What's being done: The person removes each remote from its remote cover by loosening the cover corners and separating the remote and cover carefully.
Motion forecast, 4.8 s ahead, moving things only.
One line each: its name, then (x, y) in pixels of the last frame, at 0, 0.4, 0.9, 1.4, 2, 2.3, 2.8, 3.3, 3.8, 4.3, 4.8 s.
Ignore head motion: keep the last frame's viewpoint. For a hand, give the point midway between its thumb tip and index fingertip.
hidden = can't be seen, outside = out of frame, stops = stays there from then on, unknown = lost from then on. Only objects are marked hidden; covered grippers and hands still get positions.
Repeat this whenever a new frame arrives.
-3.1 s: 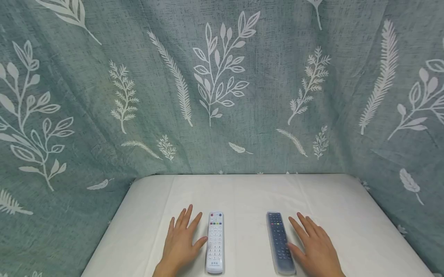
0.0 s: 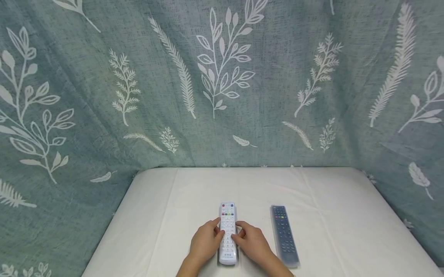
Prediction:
white remote control: (228, 232) (238, 232) (245, 229) (244, 227) (246, 226) (246, 224) (246, 219) (246, 222) (242, 229) stops
translucent silicone remote cover: (228, 233) (238, 233) (245, 230) (244, 228) (246, 226) (246, 224) (246, 219) (246, 221) (242, 229) stops
left hand: (227, 222) (237, 222) (243, 222) (243, 221) (244, 220) (244, 220) (242, 217) (239, 212) stops
right hand: (238, 226) (248, 225) (255, 224) (254, 222) (254, 217) (254, 218) (253, 217) (255, 219) (252, 226) (254, 225) (256, 212)

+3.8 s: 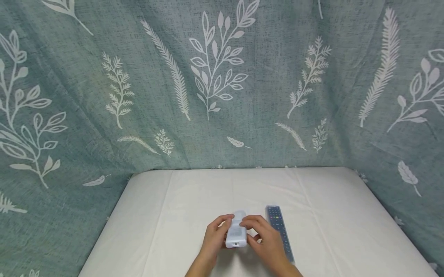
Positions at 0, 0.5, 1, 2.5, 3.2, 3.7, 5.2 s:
left hand: (238, 213) (236, 213) (238, 213) (239, 212) (246, 207) stops
right hand: (247, 226) (249, 225) (250, 212) (246, 203) (248, 206) (249, 208) (254, 205)

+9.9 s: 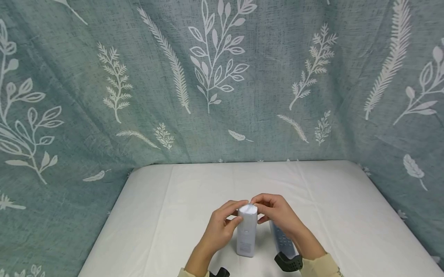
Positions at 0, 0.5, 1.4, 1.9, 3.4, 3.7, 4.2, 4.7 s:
left hand: (250, 207) (249, 206) (243, 211) (242, 211) (241, 212) (241, 211) (238, 210) (237, 208)

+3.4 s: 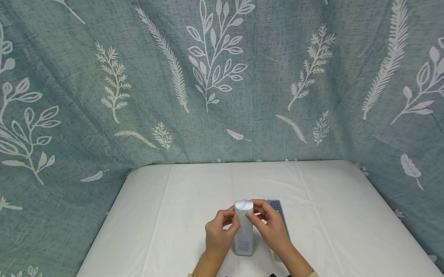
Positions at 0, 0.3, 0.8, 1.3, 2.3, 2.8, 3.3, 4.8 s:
translucent silicone remote cover: (243, 229) (243, 229) (243, 230) (243, 230) (242, 230) (242, 231) (242, 232) (242, 238)
left hand: (239, 212) (239, 211) (237, 209) (235, 207) (235, 208) (238, 208) (241, 205) (247, 218)
right hand: (252, 205) (251, 205) (251, 206) (251, 207) (250, 208) (250, 208) (251, 207) (250, 215)

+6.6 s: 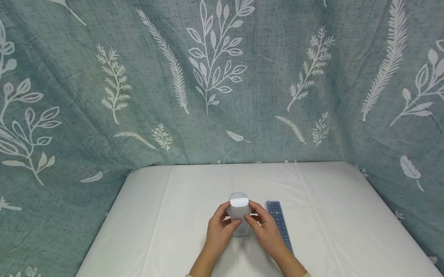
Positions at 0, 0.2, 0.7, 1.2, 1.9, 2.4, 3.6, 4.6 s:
translucent silicone remote cover: (240, 223) (240, 224) (241, 227) (241, 229) (241, 229) (241, 230) (241, 230) (232, 219)
left hand: (244, 208) (244, 209) (245, 213) (244, 216) (244, 217) (244, 220) (244, 221) (240, 219)
right hand: (248, 205) (248, 206) (247, 210) (247, 215) (247, 217) (247, 218) (246, 220) (252, 215)

